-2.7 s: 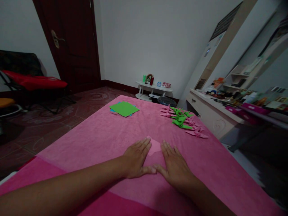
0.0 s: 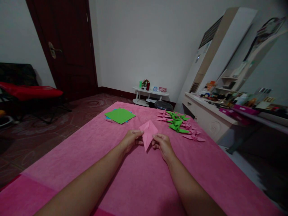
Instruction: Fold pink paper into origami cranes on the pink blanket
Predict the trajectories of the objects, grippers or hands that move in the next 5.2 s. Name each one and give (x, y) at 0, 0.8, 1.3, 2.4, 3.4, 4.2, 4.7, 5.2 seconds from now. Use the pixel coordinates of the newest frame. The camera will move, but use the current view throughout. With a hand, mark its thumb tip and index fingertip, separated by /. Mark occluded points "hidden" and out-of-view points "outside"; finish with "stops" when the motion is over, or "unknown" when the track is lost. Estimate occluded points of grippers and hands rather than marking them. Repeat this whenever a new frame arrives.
left hand: (145, 132)/(145, 137) (147, 136)/(139, 137) (149, 139)/(148, 138) (143, 131)/(143, 137) (146, 133)/(147, 134) (143, 131)/(142, 137) (145, 134)/(141, 124) (143, 131)/(138, 119)
right hand: (152, 135)/(153, 140) (153, 133)/(153, 137) (148, 137)/(152, 141) (152, 136)/(153, 142) (150, 135)/(150, 134) (151, 135)/(153, 129) (158, 129)/(158, 128) (155, 133)/(158, 126)

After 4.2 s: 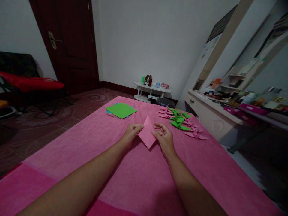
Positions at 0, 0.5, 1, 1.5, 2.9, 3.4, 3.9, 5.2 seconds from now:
folded pink origami paper: (148, 133) (151, 133) (150, 125) (149, 126) (146, 150) (148, 151) (144, 160) (142, 164)
left hand: (145, 126)/(144, 132) (147, 129)/(143, 119) (145, 127)/(140, 115) (146, 124)/(146, 118) unknown
right hand: (153, 130)/(156, 125) (161, 125)/(160, 124) (157, 129)/(161, 122) (149, 130)/(149, 128) (159, 156)/(153, 150) (156, 152)/(152, 148) (156, 163)/(152, 164) (155, 161)/(150, 157)

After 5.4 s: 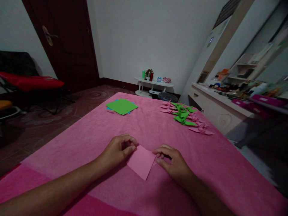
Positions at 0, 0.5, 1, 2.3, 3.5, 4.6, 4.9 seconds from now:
folded pink origami paper: (142, 161) (143, 162) (147, 138) (144, 133) (148, 128) stops
left hand: (136, 147)/(137, 146) (137, 171)/(141, 145) (144, 133)/(144, 127) (141, 132)/(135, 127) (145, 135)/(146, 139) (145, 133)/(141, 138) (144, 133)/(141, 137)
right hand: (158, 159)/(153, 154) (152, 161)/(149, 146) (154, 139)/(155, 141) (152, 139)/(151, 135) (156, 133)/(156, 133) stops

